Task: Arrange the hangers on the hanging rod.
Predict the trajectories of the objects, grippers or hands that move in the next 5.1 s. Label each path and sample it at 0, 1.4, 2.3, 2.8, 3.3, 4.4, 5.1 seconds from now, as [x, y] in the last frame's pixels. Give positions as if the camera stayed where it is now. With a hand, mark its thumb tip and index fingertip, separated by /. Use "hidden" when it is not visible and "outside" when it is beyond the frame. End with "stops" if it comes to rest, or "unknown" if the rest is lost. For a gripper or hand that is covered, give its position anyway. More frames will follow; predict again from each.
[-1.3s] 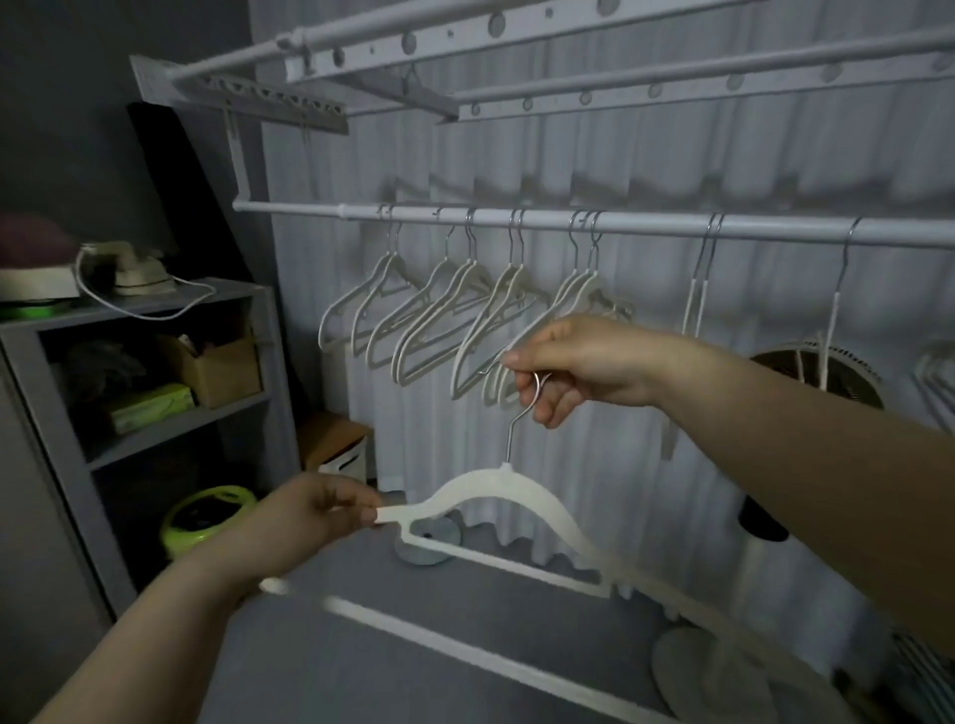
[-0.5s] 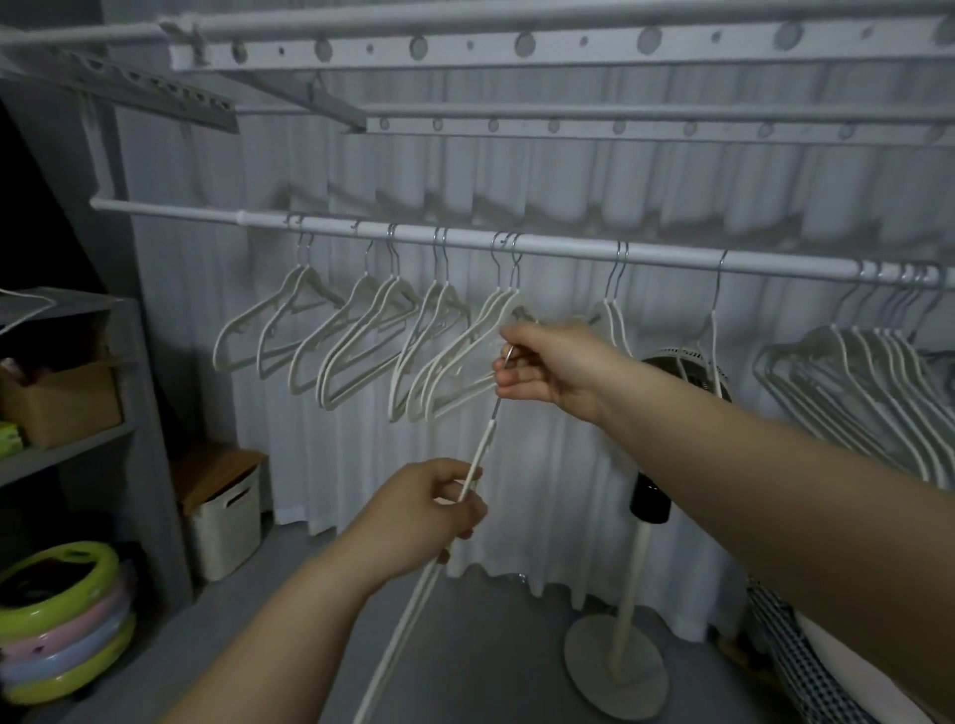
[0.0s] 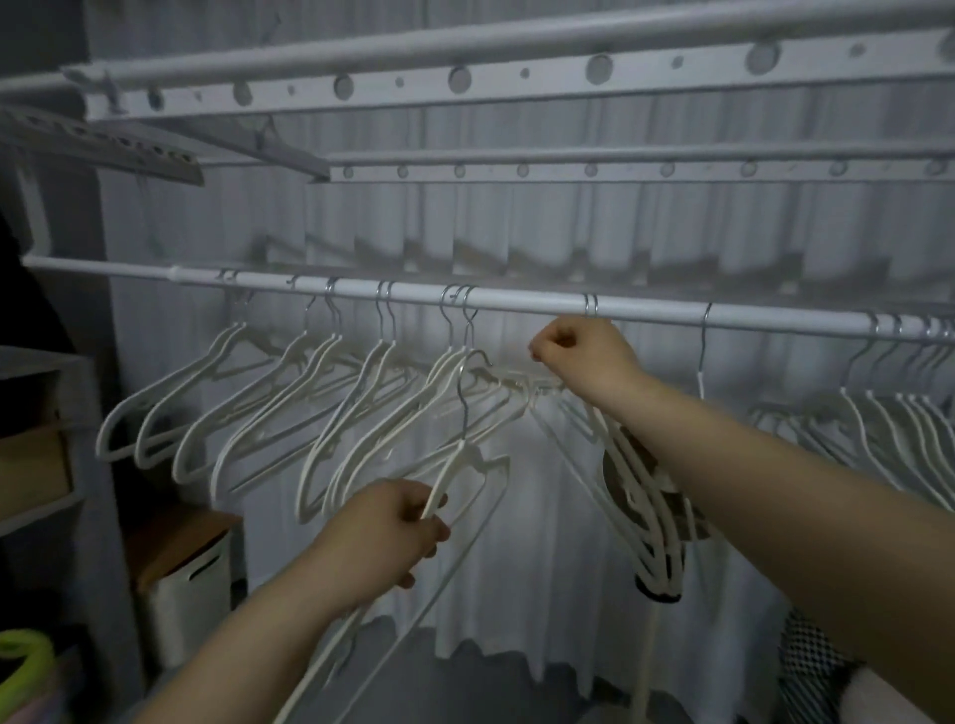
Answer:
white hanger with metal hook: [425, 545] [500, 473] [500, 473] [530, 470] [573, 471] hidden hidden
white hanger with metal hook: [425, 418] [425, 418] [425, 418] [425, 418] [463, 405] outside outside
pair of white hangers: [627, 470] [573, 454] [517, 458] [531, 459] [573, 457] [631, 445] [631, 445]
left hand: [438, 514]/[452, 499] [511, 357]/[510, 343] [396, 389]/[398, 385] [437, 375]/[429, 354] [452, 391]/[455, 400] outside outside
right hand: [536, 343]/[528, 356] [572, 325]/[572, 285] [455, 310]/[462, 281] [491, 315]/[496, 286] [541, 320]/[542, 287] [154, 487]/[203, 517] [201, 491]/[159, 550]

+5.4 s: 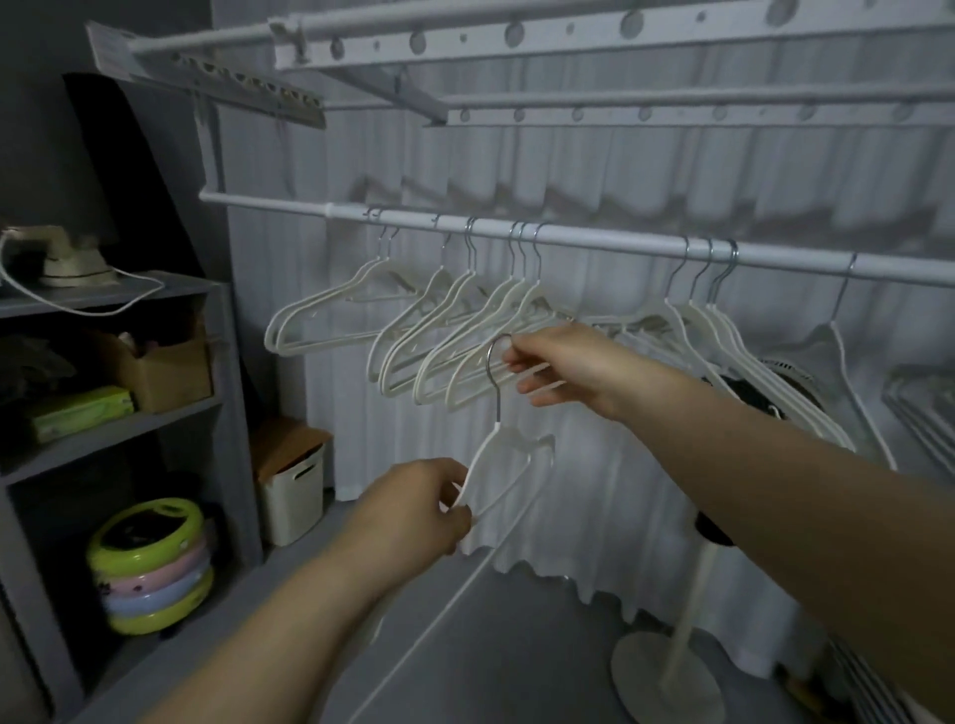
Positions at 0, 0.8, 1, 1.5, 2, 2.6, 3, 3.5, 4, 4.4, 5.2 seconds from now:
white hanger with metal hook: [466, 522] [560, 353] [573, 344] [597, 357] [590, 349] hidden hidden hidden hidden hidden hidden
white hanger with metal hook: [421, 318] [421, 318] [421, 318] [421, 318] [421, 318] [400, 325] [397, 318] [415, 317] [383, 361] [288, 372] [194, 445]
pair of white hangers: [440, 328] [440, 328] [440, 328] [440, 328] [440, 328] [420, 322] [420, 317] [444, 318] stops
bunch of three white hangers: [485, 336] [485, 336] [485, 336] [485, 336] [485, 336] [478, 324] [445, 311] stops
left hand: [468, 503]/[483, 493] [558, 331]/[558, 333] [567, 322]/[564, 324] [610, 327]/[603, 320] [502, 279]/[504, 276] [395, 318]/[394, 315] [375, 318]/[385, 319] [398, 298]/[405, 308] [342, 337]/[345, 338] [213, 360]/[221, 377] [175, 373]/[189, 361]
right hand: [503, 343]/[499, 364] [653, 263]/[648, 227] [650, 264]/[647, 227] [644, 261]/[653, 214] [568, 253]/[571, 214] [449, 248]/[450, 209] [444, 237]/[454, 212] [472, 252]/[482, 226] [419, 284]/[414, 253] [312, 279]/[325, 254] [216, 291]/[203, 294]

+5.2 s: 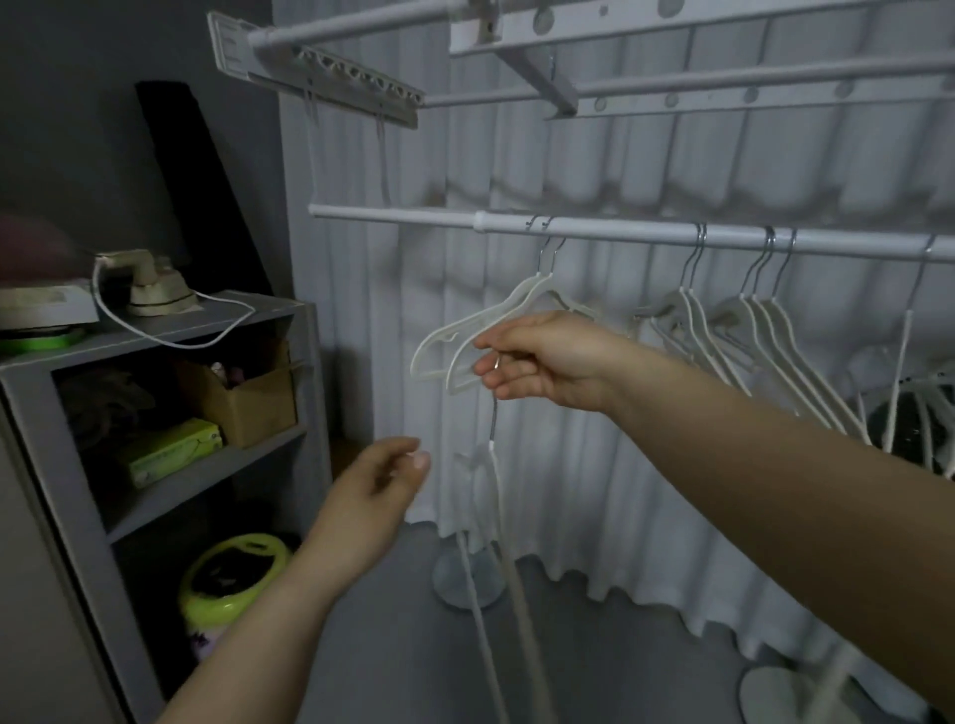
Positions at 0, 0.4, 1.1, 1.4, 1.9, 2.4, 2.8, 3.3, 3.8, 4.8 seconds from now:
white hanger with metal hook: [492, 560] [503, 512] [582, 385] [613, 345] [635, 351] [657, 365] [664, 350] [690, 335] stops
white hanger with metal hook: [515, 321] [515, 321] [515, 321] [515, 321] [515, 321] [515, 321] [534, 328] [558, 311] [572, 374] [440, 612]
left hand: [425, 449]/[427, 429] [514, 476]/[530, 475] [591, 351]/[601, 340] [622, 310]/[636, 301] [651, 308]/[665, 317] [659, 294]/[658, 301] [527, 314]/[512, 295] [532, 297]/[530, 305] [539, 347]/[541, 363] [300, 464]/[296, 448]
right hand: [476, 339]/[473, 345] [501, 321]/[500, 325] [679, 228]/[679, 207] [683, 251]/[687, 218] [692, 256]/[692, 214] [721, 232]/[721, 223] [640, 247]/[654, 215] [646, 246]/[653, 216] [671, 267]/[671, 241] [444, 352]/[483, 374]

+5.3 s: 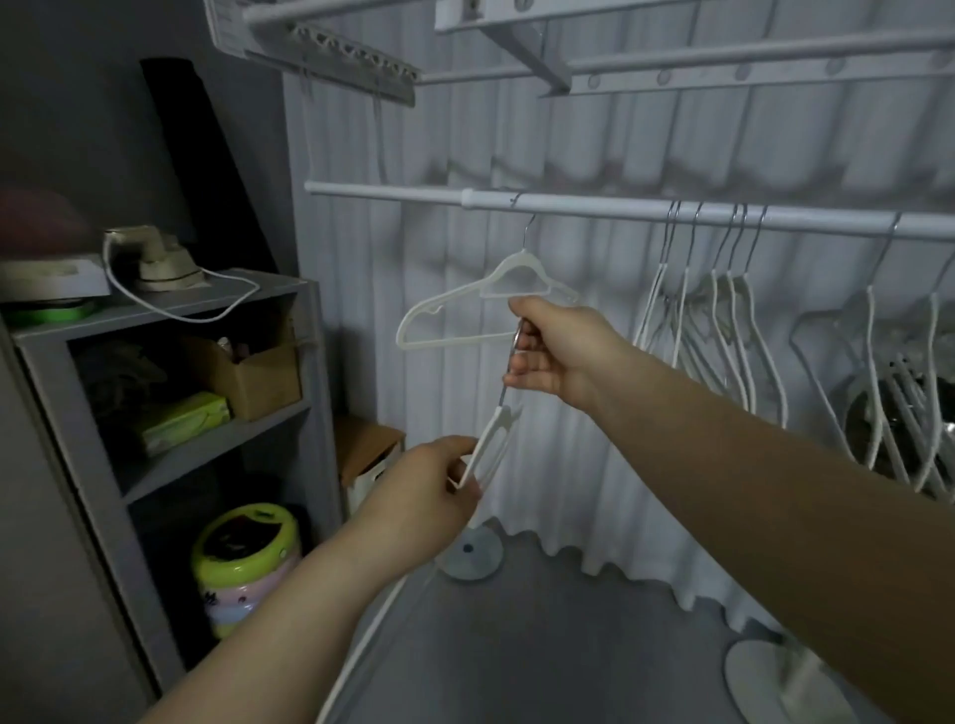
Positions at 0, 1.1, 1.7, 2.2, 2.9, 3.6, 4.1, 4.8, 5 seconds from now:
white hanger with metal hook: [455, 515] [600, 309] [602, 326] stops
white hanger with metal hook: [500, 302] [500, 302] [500, 302] [524, 295] [551, 328] [371, 396] [378, 390] [545, 293] [564, 293]
left hand: [477, 475]/[503, 456] [609, 291]/[634, 268] [586, 248]/[579, 246] [490, 283]/[483, 289] [520, 311]/[520, 315] [316, 380]/[334, 382] [426, 369]/[427, 340] [547, 286]/[558, 275] [566, 281]/[576, 273]
right hand: [503, 299]/[514, 326] [663, 245]/[664, 208] [610, 236]/[617, 221] [651, 256]/[655, 225] [639, 255]/[631, 233] [403, 284]/[418, 306] [425, 233]/[423, 252] [636, 205]/[644, 182] [644, 221]/[651, 200]

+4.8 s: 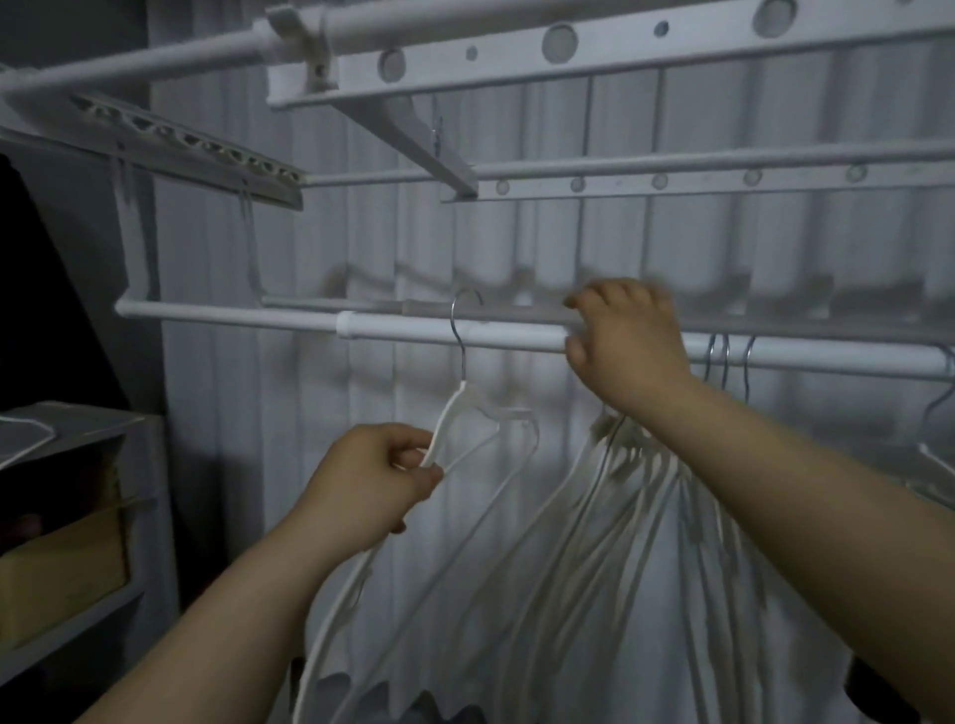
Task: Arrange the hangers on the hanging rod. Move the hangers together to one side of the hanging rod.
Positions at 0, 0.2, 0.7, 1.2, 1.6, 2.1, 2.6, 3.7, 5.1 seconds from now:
white hanger with metal hook: [575, 537] [575, 537] [575, 537] [537, 529] [512, 529] hidden hidden [570, 556] [570, 556]
white hanger with metal hook: [537, 537] [537, 537] [537, 537] [520, 532] [488, 535] hidden hidden [545, 538] [280, 474]
white hanger with metal hook: [425, 508] [468, 488] [471, 491] [348, 493] [299, 479] [125, 441] [78, 440] [62, 438] [62, 438]
pair of white hangers: [612, 545] [612, 545] [612, 545] [563, 526] [527, 523] hidden hidden [602, 568] [602, 568]
left hand: [441, 464]/[455, 452] [473, 446]/[487, 435] [489, 439]/[499, 438] [362, 422]/[365, 420] [334, 410]/[333, 433] [190, 382]/[176, 401] [116, 387]/[106, 402] [520, 500]/[518, 504] [280, 458]/[298, 439]
right hand: [563, 332]/[568, 299] [575, 351]/[579, 321] [551, 353]/[553, 308] [552, 402]/[559, 353] [481, 405]/[482, 348] [353, 387]/[362, 336] [357, 382]/[359, 321] [585, 430]/[604, 391] [477, 479]/[528, 426]

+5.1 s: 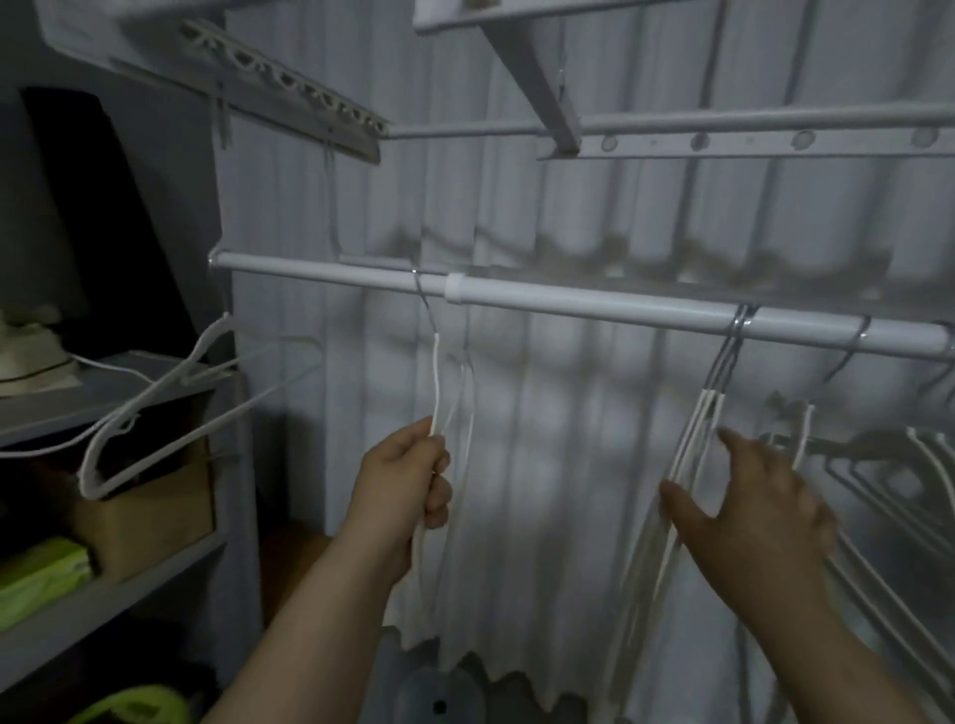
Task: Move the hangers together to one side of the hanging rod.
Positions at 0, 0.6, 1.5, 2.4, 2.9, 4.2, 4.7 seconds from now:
white hanger with metal hook: [664, 515] [664, 515] [664, 515] [664, 515] [818, 567] [559, 491] [349, 429]
white hanger with metal hook: [440, 455] [279, 430] [210, 406] hidden hidden [244, 411] [244, 411]
pair of white hangers: [682, 515] [682, 515] [682, 515] [682, 515] [885, 594] [788, 580] hidden
left hand: [437, 437]/[451, 417] [286, 408]/[306, 405] [226, 373]/[238, 366] [750, 543]/[775, 567] [880, 558]/[921, 607] [572, 492]/[581, 533] [325, 417]/[344, 434]
right hand: [659, 479]/[712, 422] [503, 352]/[521, 286] [488, 375]/[496, 299] [877, 496]/[881, 455] [872, 569]/[846, 588] [724, 378]/[746, 347] [491, 337]/[507, 281]

